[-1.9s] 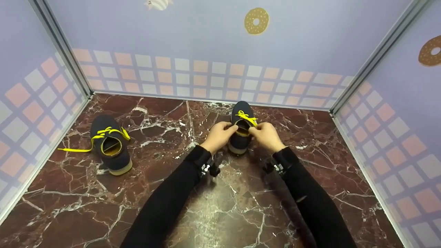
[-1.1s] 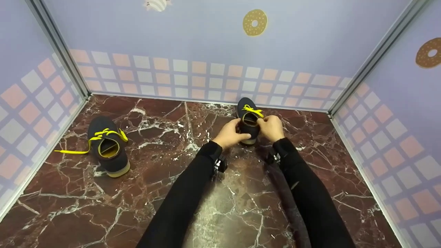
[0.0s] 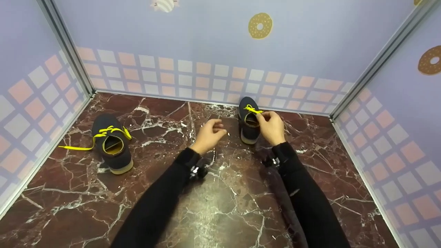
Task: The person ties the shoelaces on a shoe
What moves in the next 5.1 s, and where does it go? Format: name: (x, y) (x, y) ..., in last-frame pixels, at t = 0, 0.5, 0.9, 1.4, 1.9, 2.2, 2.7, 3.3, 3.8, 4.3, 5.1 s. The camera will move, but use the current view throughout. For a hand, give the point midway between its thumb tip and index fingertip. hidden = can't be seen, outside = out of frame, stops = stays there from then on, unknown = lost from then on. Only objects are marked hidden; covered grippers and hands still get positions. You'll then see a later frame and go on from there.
dark sneaker with yellow laces: (112, 143) (112, 143) (112, 143) (112, 143) (112, 143) (112, 143) (113, 144) (119, 146) (131, 149) (149, 148) (180, 150)
yellow shoelace: (107, 131) (107, 131) (107, 131) (107, 131) (107, 131) (107, 131) (107, 131) (117, 134) (132, 136) (150, 136) (181, 138)
left hand: (221, 123) (191, 118) (169, 117) (133, 117) (104, 123) (99, 128) (103, 137) (107, 139) (120, 139) (139, 139) (171, 140)
right hand: (257, 112) (228, 118) (208, 127) (185, 135) (159, 142) (146, 143) (128, 146) (126, 150) (134, 148) (152, 147) (183, 150)

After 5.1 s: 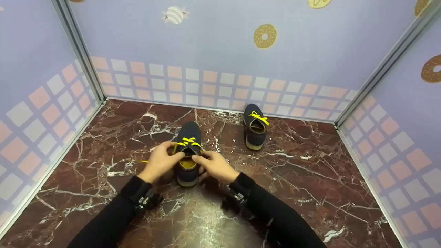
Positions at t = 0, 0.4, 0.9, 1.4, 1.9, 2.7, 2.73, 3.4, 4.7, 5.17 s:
dark sneaker with yellow laces: (188, 154) (200, 157) (211, 163) (218, 167) (221, 172) (224, 177) (224, 177) (225, 178) stops
yellow shoelace: (188, 143) (200, 146) (211, 151) (218, 155) (222, 160) (225, 165) stops
left hand: (178, 145) (190, 149) (201, 153) (209, 159) (213, 164) (216, 170) (216, 170) (216, 170) (221, 167) (219, 164)
right hand: (190, 155) (202, 159) (213, 165) (220, 170) (225, 175) (231, 183) (231, 183) (232, 183) (237, 168) (239, 165)

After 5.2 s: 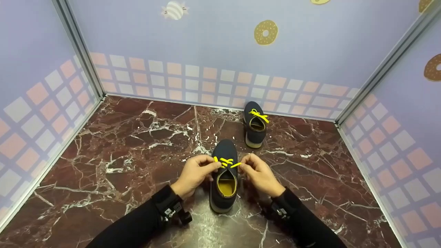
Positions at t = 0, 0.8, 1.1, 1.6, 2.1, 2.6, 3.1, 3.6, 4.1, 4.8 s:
left hand: (217, 162) (216, 160) (216, 160) (217, 160) (219, 161) (217, 152) (215, 137) (218, 134) (216, 131) (217, 130)
right hand: (238, 163) (253, 148) (249, 154) (235, 162) (235, 162) (242, 149) (246, 139) (249, 135) stops

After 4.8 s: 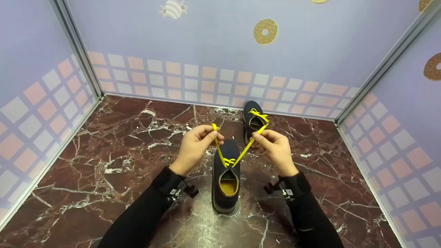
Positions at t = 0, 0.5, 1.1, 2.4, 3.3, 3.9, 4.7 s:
left hand: (217, 130) (218, 129) (227, 132) (242, 147) (243, 149) (237, 144) (236, 143)
right hand: (251, 134) (254, 131) (250, 130) (247, 130) (246, 130) (242, 136) (248, 138)

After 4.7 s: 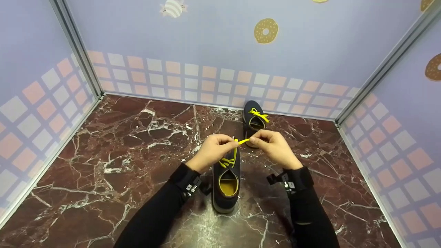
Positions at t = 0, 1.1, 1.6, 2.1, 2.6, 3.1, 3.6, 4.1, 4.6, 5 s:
right hand: (248, 139) (251, 141) (247, 145) (245, 145) (242, 146) (237, 147) stops

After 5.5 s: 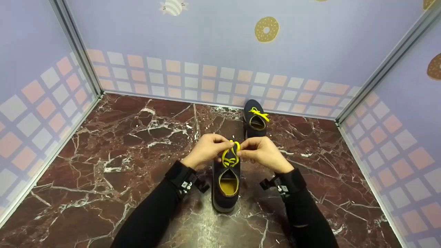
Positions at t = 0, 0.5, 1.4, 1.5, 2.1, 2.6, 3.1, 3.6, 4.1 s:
yellow shoelace: (231, 154) (230, 154) (230, 156) (229, 156) (229, 157) (227, 159) stops
left hand: (231, 143) (231, 143) (231, 144) (231, 144) (229, 146) (225, 151) (221, 154) (220, 158) (218, 159)
right hand: (235, 151) (235, 150) (235, 154) (235, 155) (232, 160) stops

